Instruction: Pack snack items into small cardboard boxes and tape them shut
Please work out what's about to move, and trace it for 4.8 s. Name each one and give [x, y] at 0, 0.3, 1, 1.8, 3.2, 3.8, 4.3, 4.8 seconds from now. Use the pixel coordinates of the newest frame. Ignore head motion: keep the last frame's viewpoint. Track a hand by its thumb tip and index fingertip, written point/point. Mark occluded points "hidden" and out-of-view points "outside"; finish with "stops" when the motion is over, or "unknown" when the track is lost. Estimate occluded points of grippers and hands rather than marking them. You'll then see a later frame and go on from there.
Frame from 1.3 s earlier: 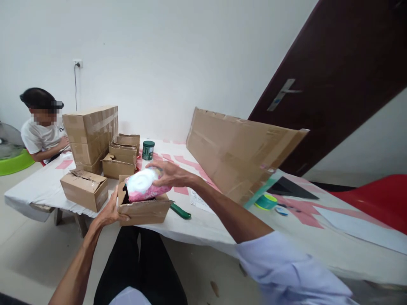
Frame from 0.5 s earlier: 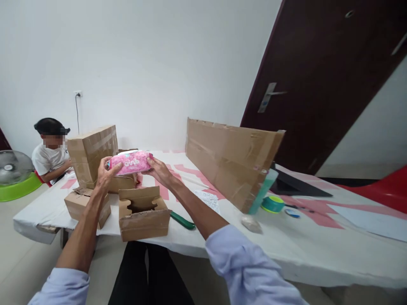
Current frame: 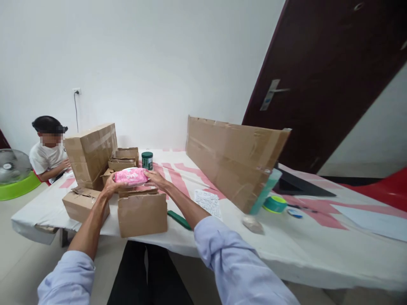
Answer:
pink and white soft packet: [131, 176] [132, 181] [134, 165] [133, 154] [125, 193] [127, 181] [128, 176] [128, 173]
small open cardboard box: [142, 212] [142, 212] [142, 212] [142, 212] [150, 208] [152, 203] [154, 203] [155, 199]
left hand: [128, 183]/[122, 174] [130, 186]/[124, 178] [125, 171]/[120, 159] [125, 167]/[122, 145] [123, 205]/[127, 194] [130, 184]/[130, 175] [130, 178]/[130, 171] [133, 180]/[134, 178]
right hand: [141, 172]/[141, 175] [141, 176]/[143, 180] [148, 161]/[144, 160] [148, 161]/[148, 146] [166, 192]/[157, 194] [169, 199]/[162, 196] [168, 198]/[162, 197] [171, 199]/[166, 198]

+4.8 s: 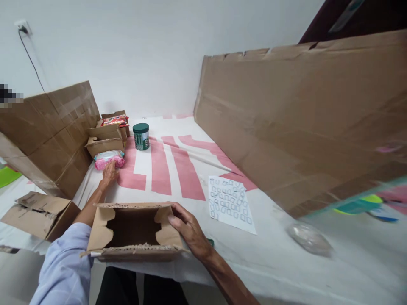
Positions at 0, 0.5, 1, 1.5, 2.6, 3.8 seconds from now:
small open cardboard box: [135, 232] [131, 240] [126, 243] [100, 188] [95, 167] [94, 176]
small cardboard box with torn seam: [41, 216] [41, 216] [41, 216] [41, 216] [41, 216] [47, 225]
green utility knife: [195, 247] [195, 247] [195, 247] hidden [179, 225] [178, 228]
left hand: [116, 169]/[118, 166] [98, 189]/[105, 184] [101, 258]/[96, 231] [121, 229]/[116, 214] [117, 182]/[112, 181] [34, 241]/[26, 234]
right hand: [167, 215]/[158, 208] [166, 218]/[160, 209] [163, 226]/[159, 213] [130, 169]/[129, 166] [186, 235]/[184, 225] [186, 239]/[184, 230]

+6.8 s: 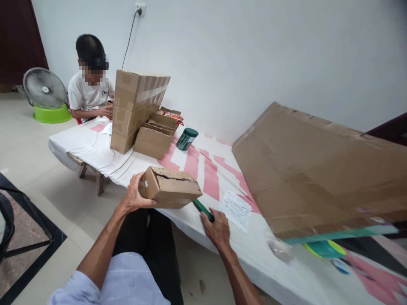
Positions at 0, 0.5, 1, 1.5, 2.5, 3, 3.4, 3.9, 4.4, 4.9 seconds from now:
small cardboard box with torn seam: [170, 187] [163, 183] [164, 184] [167, 184] stops
left hand: [155, 203]/[145, 172] [156, 201]/[145, 180] [156, 200]/[147, 184] [161, 202]/[144, 176] [163, 203]/[148, 177] [164, 204]/[148, 177] [164, 203]/[148, 178] [164, 202]/[149, 178] [163, 202]/[148, 178] [158, 198]/[146, 175]
right hand: [203, 211]/[206, 210] [171, 191]/[170, 181] [160, 192]/[156, 183] [153, 185]/[149, 183] [152, 185]/[148, 183] [155, 183]/[151, 184] [156, 188]/[150, 187] [152, 185]/[149, 184] [151, 187]/[147, 184] [153, 191]/[150, 196]

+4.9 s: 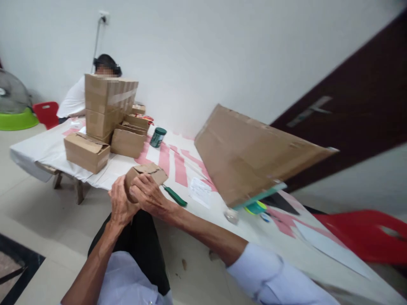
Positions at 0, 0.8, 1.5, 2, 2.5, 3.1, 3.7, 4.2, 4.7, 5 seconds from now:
small cardboard box with torn seam: [146, 180] [131, 174] hidden hidden [138, 180] [141, 183] [140, 189] [142, 192] stops
green utility knife: [175, 196] [175, 196] [175, 196] [175, 196] [175, 196] [175, 196] [175, 196] [175, 187] [146, 183] [139, 181]
left hand: [138, 196]/[125, 176] [125, 188]/[109, 166] unknown
right hand: [132, 190]/[131, 195] [209, 194]/[208, 197] [202, 191]/[199, 193] [203, 192]/[199, 193] [202, 193]/[197, 191] [165, 187]/[165, 185] [166, 191]/[166, 188] [177, 189]/[174, 187] [150, 183]/[146, 184] [141, 182]/[143, 184]

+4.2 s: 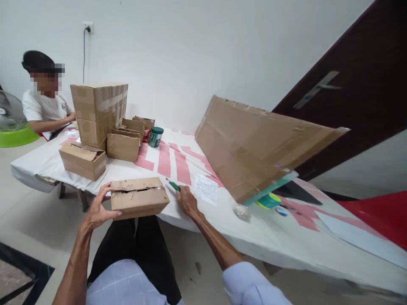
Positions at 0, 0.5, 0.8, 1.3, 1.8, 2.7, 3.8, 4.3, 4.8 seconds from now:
green utility knife: [177, 188] [141, 187] [136, 186] [200, 169] [179, 195] hidden hidden hidden [187, 197]
left hand: [120, 212]/[116, 192] [122, 213]/[117, 191] [121, 211]/[117, 190] [121, 206]/[114, 185] [119, 207]/[114, 180] [122, 215]/[115, 181] [125, 221]/[124, 185] [126, 221]/[124, 185] [128, 217]/[123, 185]
right hand: [178, 191]/[175, 189] [143, 189]/[139, 190] [135, 188]/[138, 190] [192, 170]/[192, 170] [179, 181]/[174, 184] [163, 203]/[166, 210] [122, 174]/[121, 178] [121, 176]/[119, 176] [117, 178]/[117, 185]

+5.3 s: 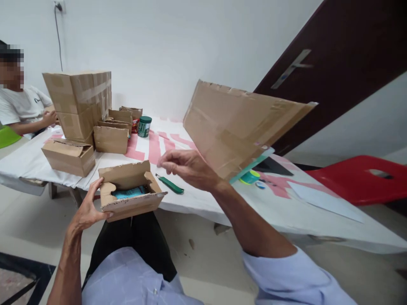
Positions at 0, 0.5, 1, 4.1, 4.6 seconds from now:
left hand: [113, 212]/[104, 178] [112, 210]/[102, 177] [115, 200]/[106, 176] unknown
right hand: [159, 164]/[161, 170] [161, 195]/[163, 201] [162, 189]/[160, 196] [230, 180]/[228, 180] [235, 175]/[235, 177]

